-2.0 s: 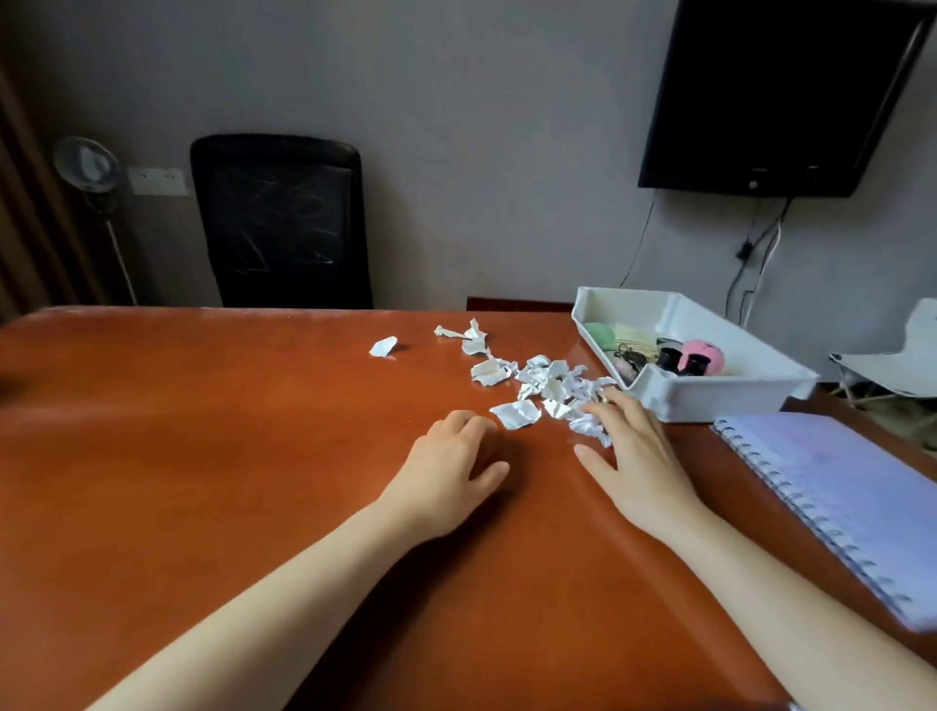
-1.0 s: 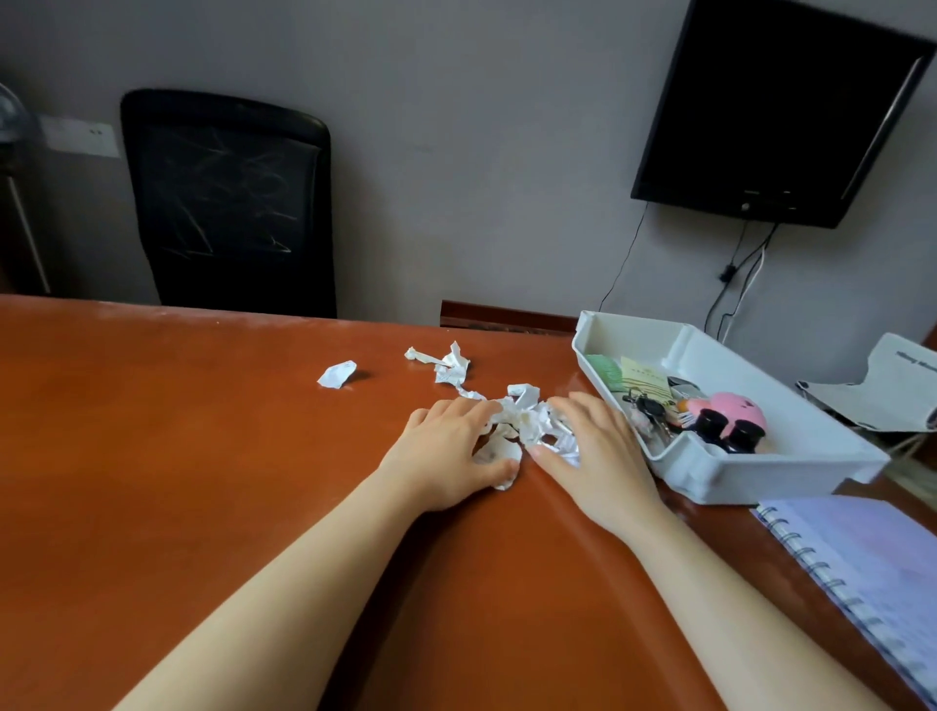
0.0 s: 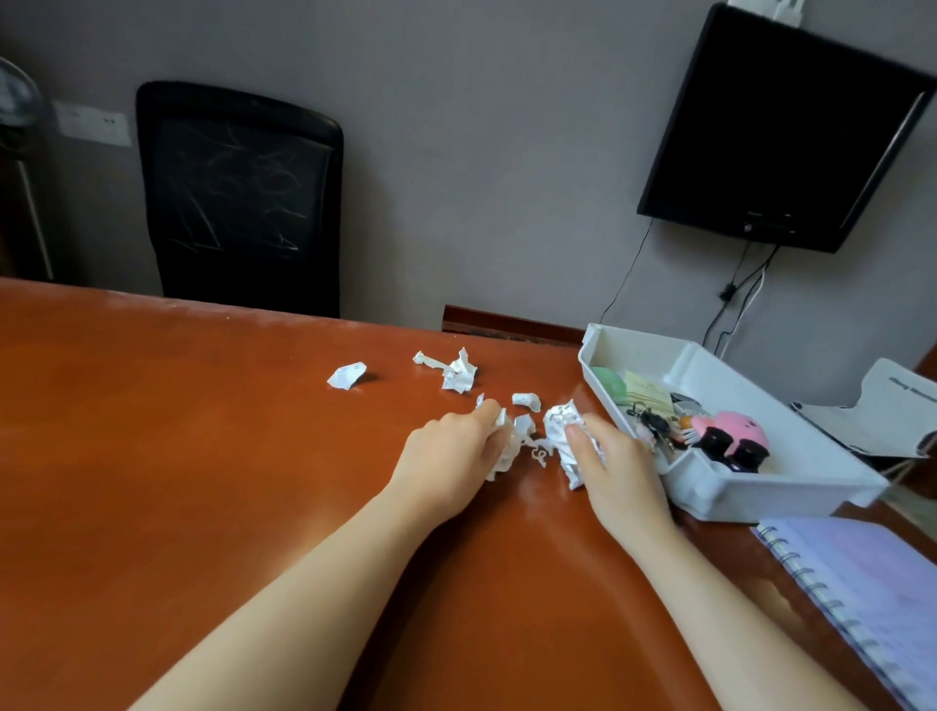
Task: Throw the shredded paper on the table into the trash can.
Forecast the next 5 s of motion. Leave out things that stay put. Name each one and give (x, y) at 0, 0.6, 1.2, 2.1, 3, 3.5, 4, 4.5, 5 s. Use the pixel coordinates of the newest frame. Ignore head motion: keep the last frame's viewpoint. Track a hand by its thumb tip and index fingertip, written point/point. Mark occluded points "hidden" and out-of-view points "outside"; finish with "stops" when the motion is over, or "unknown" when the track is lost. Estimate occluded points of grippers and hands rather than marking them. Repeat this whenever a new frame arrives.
small bunch of white paper scraps: (504, 444) (450, 417) outside hidden hidden hidden hidden hidden hidden
large wad of shredded white paper: (567, 437) (541, 387) outside hidden hidden hidden hidden hidden hidden
left hand: (507, 417)/(492, 428) (462, 391)/(459, 431) outside unknown
right hand: (569, 422)/(588, 457) (547, 373)/(579, 427) outside unknown

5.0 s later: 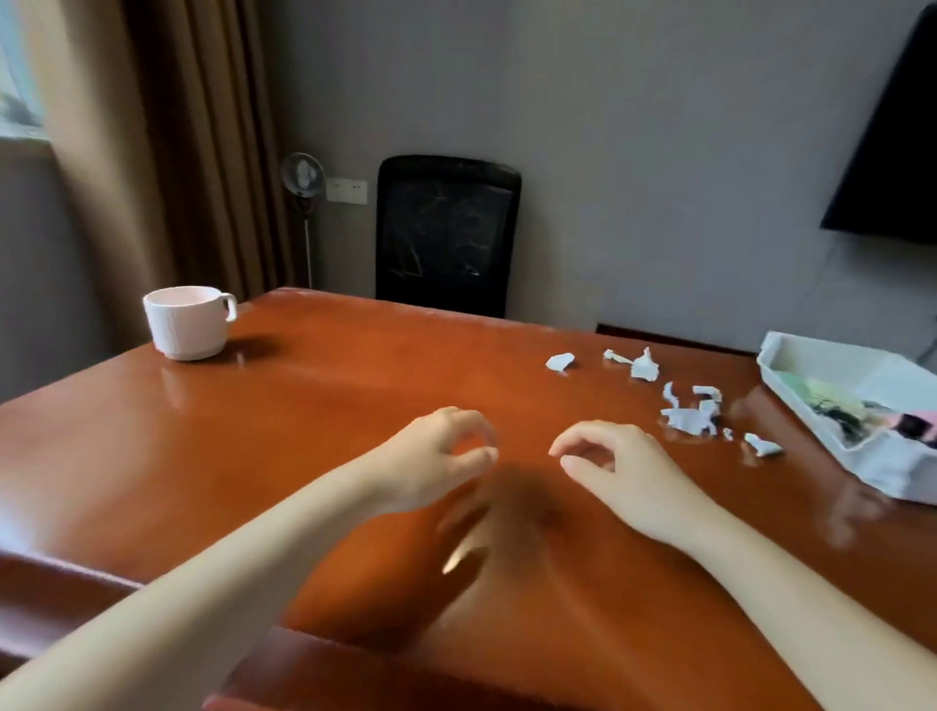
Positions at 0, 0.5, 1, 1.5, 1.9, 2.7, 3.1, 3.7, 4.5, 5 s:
bunch of torn white paper pieces: (643, 367) (643, 367) (643, 367) (651, 368) (645, 369) (669, 380) (650, 371) (629, 368) (641, 376) (627, 354)
clump of crumpled white paper shreds: (691, 418) (691, 418) (679, 407) (678, 388) (680, 379) (692, 399) (686, 399) (684, 386) (683, 382) (708, 360)
left hand: (498, 447)/(503, 440) (603, 411)/(569, 373) (641, 369)/(604, 330) (658, 369)/(657, 352) (653, 367)/(669, 347) (670, 374)/(682, 367) (649, 366)/(647, 370) (646, 367)/(619, 344) (649, 357)/(637, 363) (621, 327)/(621, 350)
right hand: (559, 454)/(544, 456) (681, 427)/(725, 396) (654, 392)/(697, 358) (671, 376)/(660, 370) (650, 376)/(663, 361) (696, 369)/(692, 378) (683, 373)/(687, 361) (659, 381)/(680, 364) (665, 374)/(669, 375) (693, 347)/(689, 353)

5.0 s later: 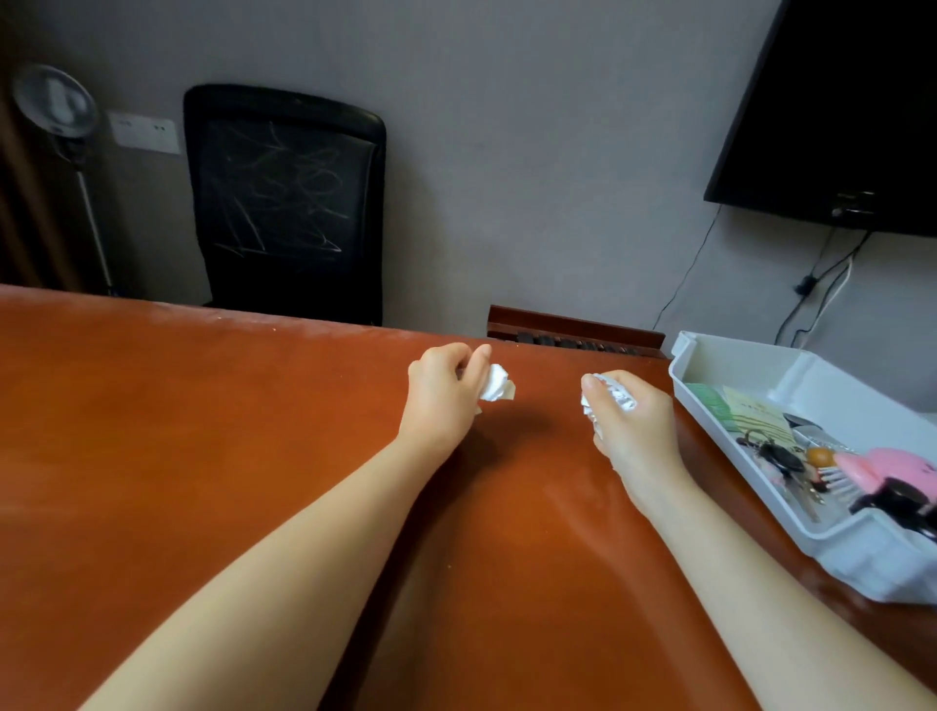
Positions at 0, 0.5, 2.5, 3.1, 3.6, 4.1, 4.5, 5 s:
bunch of torn white paper pieces: (495, 384) (367, 413) (204, 478) hidden hidden hidden hidden hidden
clump of crumpled white paper shreds: (609, 396) (462, 379) (462, 392) (1, 518) hidden hidden hidden hidden
left hand: (486, 341)/(485, 379) (375, 342)/(355, 407) (218, 408)/(188, 474) outside unknown
right hand: (587, 369)/(582, 379) (425, 341)/(415, 374) (455, 391)/(458, 394) outside unknown

